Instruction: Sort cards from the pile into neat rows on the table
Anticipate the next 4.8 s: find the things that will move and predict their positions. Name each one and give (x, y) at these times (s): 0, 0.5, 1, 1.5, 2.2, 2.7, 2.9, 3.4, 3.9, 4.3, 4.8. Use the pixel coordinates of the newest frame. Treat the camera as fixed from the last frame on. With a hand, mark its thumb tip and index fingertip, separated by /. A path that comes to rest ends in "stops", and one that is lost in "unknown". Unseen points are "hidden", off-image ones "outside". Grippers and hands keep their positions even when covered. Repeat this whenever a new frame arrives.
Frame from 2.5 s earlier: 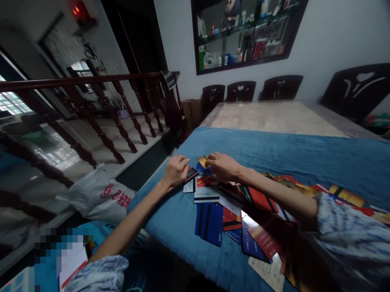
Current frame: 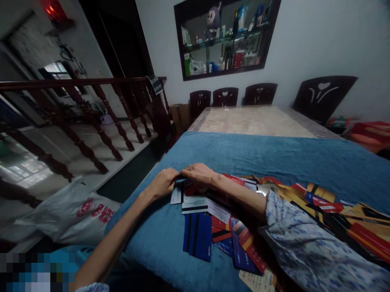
black card: (181, 174) (202, 165) (205, 155) (218, 143) (221, 140) stops
left hand: (175, 179)/(178, 183) (194, 167)/(201, 167) (197, 159)/(203, 150) (210, 149)/(215, 137) (214, 144)/(219, 139) unknown
right hand: (187, 177)/(184, 177) (210, 166)/(204, 163) (214, 160)/(206, 151) (224, 149)/(218, 137) (225, 145)/(225, 140) (225, 145)/(225, 142) (225, 144)/(225, 143) (225, 145)/(224, 143) (225, 142)/(223, 139) (216, 143)/(213, 144) (199, 156)/(196, 157)

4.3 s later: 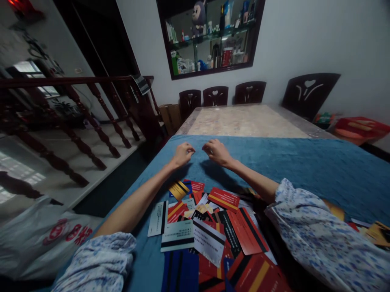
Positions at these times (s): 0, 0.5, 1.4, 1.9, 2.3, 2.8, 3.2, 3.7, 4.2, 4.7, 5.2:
white card with black stripe: (158, 218) (158, 218) (161, 216) (170, 208) (175, 201) (181, 194) (179, 196) (179, 190) (183, 186) (183, 184) (181, 175)
left hand: (192, 152)/(196, 153) (178, 167)/(181, 168) (166, 222)/(157, 217) (172, 213)/(165, 209) (177, 208)/(173, 196) (180, 201)/(184, 194) (178, 204)/(183, 198) (170, 196)/(180, 194) (171, 192)/(180, 182) (173, 194)/(179, 178) (174, 184)/(180, 169)
right hand: (205, 150)/(202, 151) (185, 168)/(183, 169) (171, 208)/(164, 205) (176, 205)/(170, 203) (185, 200)/(172, 195) (192, 197)/(182, 194) (192, 198)/(183, 194) (194, 189)/(183, 189) (192, 187)/(183, 179) (190, 188)/(183, 177) (191, 180)/(187, 171)

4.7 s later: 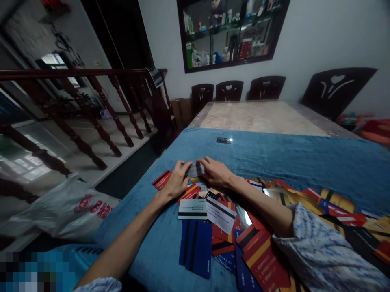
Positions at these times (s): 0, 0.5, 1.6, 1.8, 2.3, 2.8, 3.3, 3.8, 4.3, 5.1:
white card with black stripe: (196, 170) (196, 160) (222, 146) (222, 145) (222, 145) (223, 145) (222, 146) stops
left hand: (187, 177)/(193, 164) (188, 168)/(194, 156) (212, 152)/(217, 149) (213, 151)/(217, 147) (213, 150)/(218, 146) (213, 150)/(217, 146) (212, 150)/(216, 147) (209, 147)/(213, 147) (189, 150)/(193, 153) (164, 176)/(165, 178)
right hand: (203, 173)/(196, 163) (204, 166)/(201, 158) (225, 155)/(228, 150) (225, 154)/(228, 150) (225, 152)/(228, 150) (225, 152)/(228, 149) (226, 151)/(228, 150) (227, 147)/(226, 144) (210, 148)/(207, 150) (177, 175)/(168, 169)

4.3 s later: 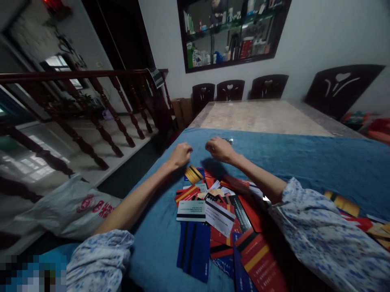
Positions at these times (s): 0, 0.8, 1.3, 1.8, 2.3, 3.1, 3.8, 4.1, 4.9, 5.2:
red card with black stripe: (161, 179) (165, 180) (165, 182) (168, 177) (170, 175) (173, 170) (172, 170) (175, 173) (177, 167) (188, 161)
left hand: (189, 151)/(193, 153) (164, 177)/(165, 179) (165, 187)/(166, 181) (163, 180)/(166, 182) (162, 179)/(169, 177) (169, 171)/(171, 164) (168, 172)/(165, 168) (170, 175)/(172, 171) (173, 169)/(174, 164) (183, 161)/(184, 157)
right hand: (210, 149)/(207, 151) (177, 176)/(168, 170) (174, 185)/(166, 177) (178, 174)/(172, 176) (181, 175)/(175, 172) (175, 166)/(172, 164) (181, 168)/(177, 168) (187, 168)/(181, 168) (189, 171)/(183, 161) (195, 164)/(195, 156)

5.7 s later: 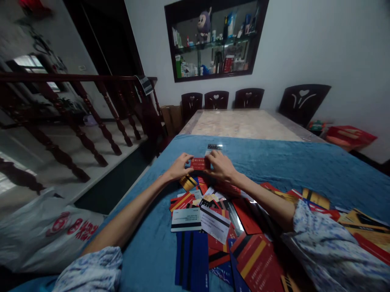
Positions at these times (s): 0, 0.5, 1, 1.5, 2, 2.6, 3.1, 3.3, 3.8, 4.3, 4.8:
red card with black stripe: (199, 164) (208, 162) (211, 163) (212, 163) (211, 163) (211, 165) stops
left hand: (193, 170)/(196, 159) (201, 169)/(204, 162) (203, 169)/(206, 163) (203, 169)/(207, 162) (203, 168)/(206, 163) (199, 167)/(204, 163) (195, 168)/(201, 166) (193, 170)/(199, 167) (189, 177)/(194, 173) (178, 177)/(186, 173) (191, 183)/(192, 179)
right hand: (205, 171)/(206, 161) (212, 170)/(214, 164) (213, 169)/(217, 166) (213, 170)/(217, 164) (214, 169)/(217, 166) (213, 169)/(217, 166) (212, 165)/(212, 159) (207, 165)/(206, 160) (197, 174)/(192, 170) (193, 187)/(189, 179) (197, 184)/(194, 176)

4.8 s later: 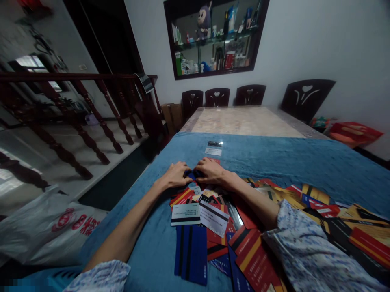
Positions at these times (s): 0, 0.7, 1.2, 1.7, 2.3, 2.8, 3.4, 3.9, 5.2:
blue card: (192, 174) (197, 174) (199, 169) (198, 168) (199, 160) (194, 165) (196, 166) (196, 159) (228, 149)
left hand: (191, 179)/(192, 175) (191, 178)/(194, 178) (190, 173)/(195, 175) (189, 172)/(194, 172) (188, 167)/(193, 166) (190, 167)/(194, 165) (189, 170)/(194, 163) (189, 162)/(193, 155) (222, 154)/(224, 145)
right hand: (196, 180)/(194, 172) (203, 179)/(197, 173) (208, 171)/(201, 171) (209, 172)/(202, 170) (201, 158)/(199, 157) (197, 166)/(197, 166) (206, 168)/(198, 162) (206, 164)/(197, 153) (235, 155)/(233, 146)

